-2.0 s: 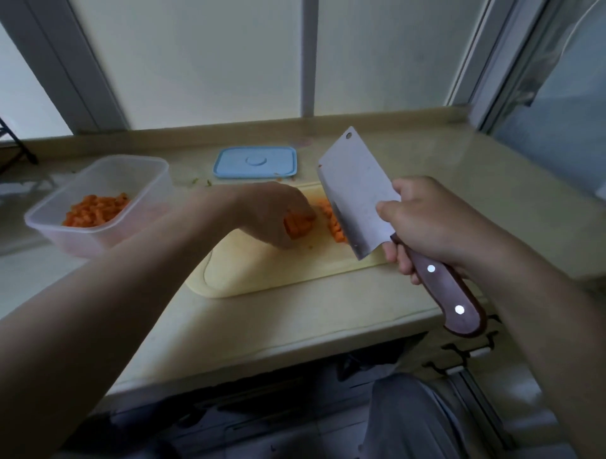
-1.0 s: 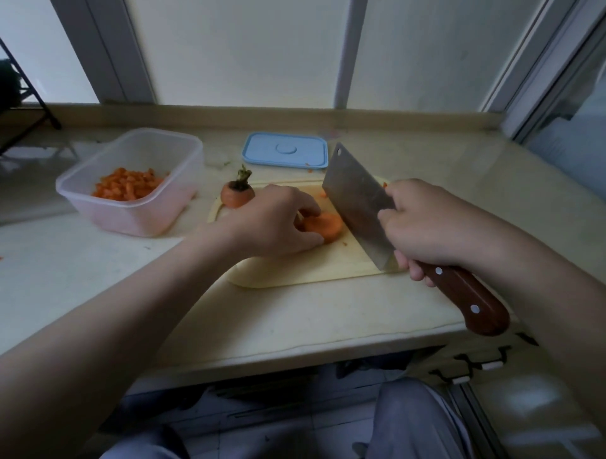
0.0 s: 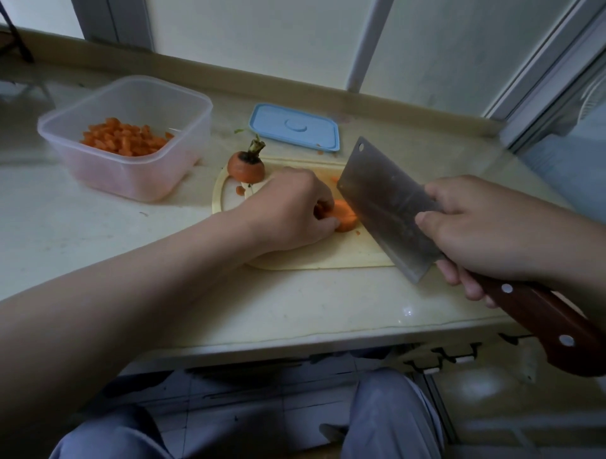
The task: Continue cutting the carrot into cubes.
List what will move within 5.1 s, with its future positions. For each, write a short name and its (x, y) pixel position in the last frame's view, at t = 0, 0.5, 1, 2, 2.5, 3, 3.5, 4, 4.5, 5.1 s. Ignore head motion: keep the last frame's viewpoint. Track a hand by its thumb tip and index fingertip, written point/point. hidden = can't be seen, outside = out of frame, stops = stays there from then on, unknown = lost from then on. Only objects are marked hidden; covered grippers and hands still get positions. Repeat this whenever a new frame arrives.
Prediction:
cleaver with wooden handle: (421, 237) (398, 203) (391, 221) (388, 219) (367, 218) (348, 203) (376, 206) (366, 214) (340, 196) (396, 204)
bunch of cut carrot pieces: (341, 215) (339, 213) (336, 214) (333, 215) (332, 216) (330, 215) (331, 214) (327, 216) (325, 217) (338, 212)
left hand: (340, 216)/(327, 215) (344, 214)/(330, 210) (326, 213)/(324, 206) (324, 215)/(325, 208) (324, 214)/(322, 209) (325, 218)/(324, 208) (316, 217)/(320, 213) (315, 215)/(321, 212) (315, 213)/(320, 207) (329, 190)/(338, 174)
right hand: (423, 212)/(420, 226) (403, 187)/(398, 203) (397, 210)/(394, 223) (387, 202)/(380, 209) (380, 219)/(375, 226) (365, 209)/(357, 220) (380, 185)/(384, 196) (378, 208)/(375, 219) (352, 191)/(345, 204) (401, 195)/(382, 199)

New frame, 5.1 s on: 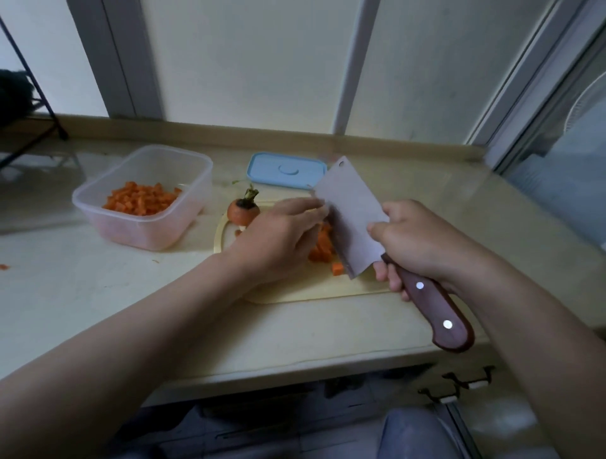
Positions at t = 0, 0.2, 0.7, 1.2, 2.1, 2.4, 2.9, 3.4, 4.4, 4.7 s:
cleaver with wooden handle: (371, 237) (385, 233) (472, 249) (456, 254) (432, 257) (392, 266) (382, 260) (385, 261) (319, 236) (215, 199)
bunch of cut carrot pieces: (324, 246) (334, 242) (390, 237) (392, 234) (388, 238) (377, 237) (375, 236) (379, 246) (307, 229) (276, 221)
left hand: (314, 228)/(321, 213) (320, 238)/(312, 241) (377, 272)/(341, 210) (380, 246)/(359, 208) (391, 225)/(373, 196) (388, 215)/(367, 199) (379, 209)/(372, 214) (391, 209)/(379, 226) (322, 177)/(320, 179) (229, 141)/(228, 158)
right hand: (376, 229)/(358, 233) (391, 226)/(373, 225) (480, 245)/(475, 249) (464, 251)/(455, 254) (436, 254)/(426, 256) (398, 260)/(382, 256) (389, 254)/(374, 254) (392, 260)/(374, 257) (325, 237)/(306, 230) (225, 201)/(199, 195)

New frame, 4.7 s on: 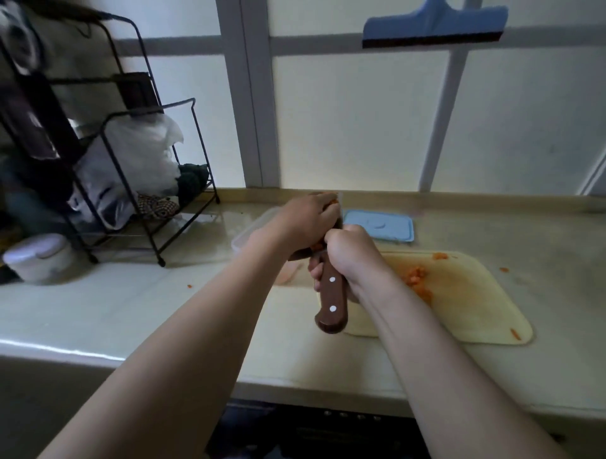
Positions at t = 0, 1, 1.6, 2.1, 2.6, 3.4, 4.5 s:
cleaver with wooden handle: (324, 248) (299, 249) (303, 241) (309, 238) (311, 237) (325, 237) (344, 242)
bunch of cut carrot pieces: (367, 266) (296, 244) (295, 241) (276, 245) stops
left hand: (334, 206)/(332, 218) (302, 216)/(307, 228) (304, 202)/(309, 223) (305, 208)/(300, 228) (300, 214)/(291, 228) (278, 208)/(277, 214) (250, 218)/(263, 205)
right hand: (331, 249)/(314, 245) (306, 244)/(292, 248) (311, 237)/(298, 244) (315, 236)/(306, 240) (322, 231)/(315, 236) (338, 233)/(326, 236) (350, 237)/(350, 245)

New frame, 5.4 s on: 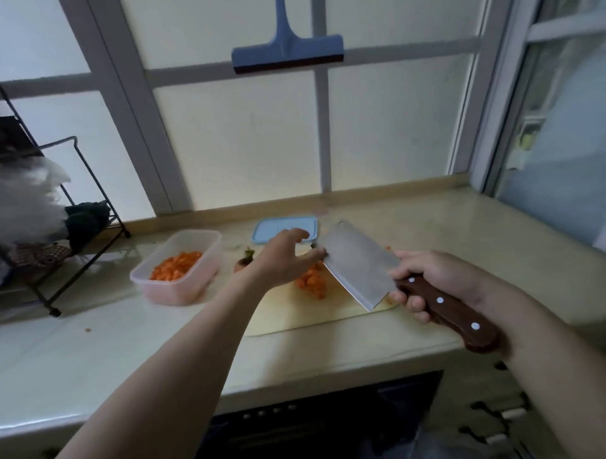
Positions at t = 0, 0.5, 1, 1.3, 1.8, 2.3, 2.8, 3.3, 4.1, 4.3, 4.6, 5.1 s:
cleaver with wooden handle: (381, 274) (359, 288) (408, 254) (396, 254) (389, 259) (376, 275) (390, 276) (421, 286) (357, 286) (353, 288) (350, 290) (338, 271)
small bunch of carrot cubes: (312, 280) (312, 280) (312, 280) (316, 277) (317, 270) (319, 269) hidden hidden (319, 280) (331, 286) hidden hidden
left hand: (323, 249)/(306, 234) (254, 236)/(257, 230) (286, 256)/(280, 254) (337, 296)/(309, 253) (336, 274)/(319, 245) (334, 268)/(317, 237) (329, 272)/(330, 266) (326, 274)/(327, 268) (310, 262)/(302, 251) (326, 263)/(320, 272) (332, 263)/(332, 277) (322, 239)/(319, 255)
right hand: (387, 273)/(380, 267) (388, 306)/(379, 287) (415, 263)/(408, 267) (409, 256)/(410, 262) (397, 254)/(402, 261) (382, 270)/(389, 279) (400, 272)/(401, 280) (432, 287)/(428, 295) (369, 289)/(364, 295) (362, 287)/(359, 300) (353, 289)/(352, 302) (343, 273)/(337, 281)

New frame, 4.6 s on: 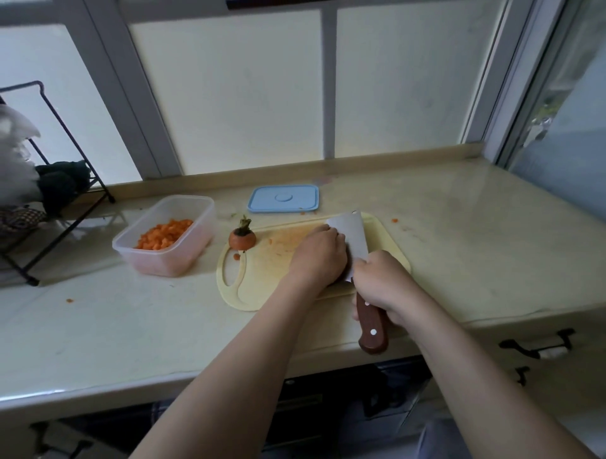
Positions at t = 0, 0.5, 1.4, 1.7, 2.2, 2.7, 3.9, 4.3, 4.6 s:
cleaver with wooden handle: (355, 265) (344, 244) (220, 212) (316, 216) (363, 267) (349, 274) (311, 244) (209, 225) (225, 219)
left hand: (336, 235)/(335, 251) (327, 209)/(323, 227) (139, 200)/(154, 202) (178, 187)/(190, 183) (312, 264)/(300, 259) (305, 256)/(313, 243) (277, 215)/(285, 217) (177, 198)/(187, 204) (157, 216)/(169, 223)
right hand: (359, 264)/(356, 278) (349, 247)/(343, 256) (231, 209)/(227, 216) (324, 212)/(323, 225) (378, 263)/(377, 277) (359, 268)/(361, 285) (323, 242)/(318, 253) (221, 223)/(219, 229) (238, 218)/(235, 226)

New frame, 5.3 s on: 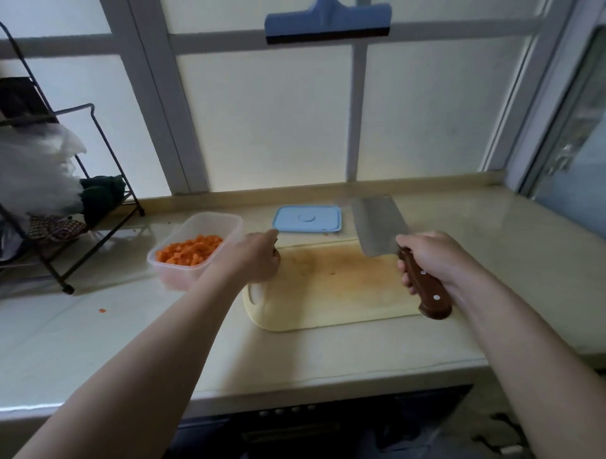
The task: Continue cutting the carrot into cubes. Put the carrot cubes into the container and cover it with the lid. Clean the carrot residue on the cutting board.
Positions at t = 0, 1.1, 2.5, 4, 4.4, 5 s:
cleaver with wooden handle: (390, 241) (502, 257) hidden hidden (418, 235) (418, 235)
blue plastic lid: (307, 219) (307, 219) (290, 184) (195, 236) (200, 233) (205, 231)
left hand: (275, 250)/(278, 228) (321, 230)/(318, 217) (250, 183)/(252, 185) (190, 244)/(184, 223) (223, 242)/(193, 220) (223, 239)/(191, 215)
right hand: (396, 240)/(398, 254) (496, 261)/(500, 276) (331, 192)/(327, 187) (240, 219)/(224, 217) (231, 224)/(224, 221) (316, 233)/(322, 235)

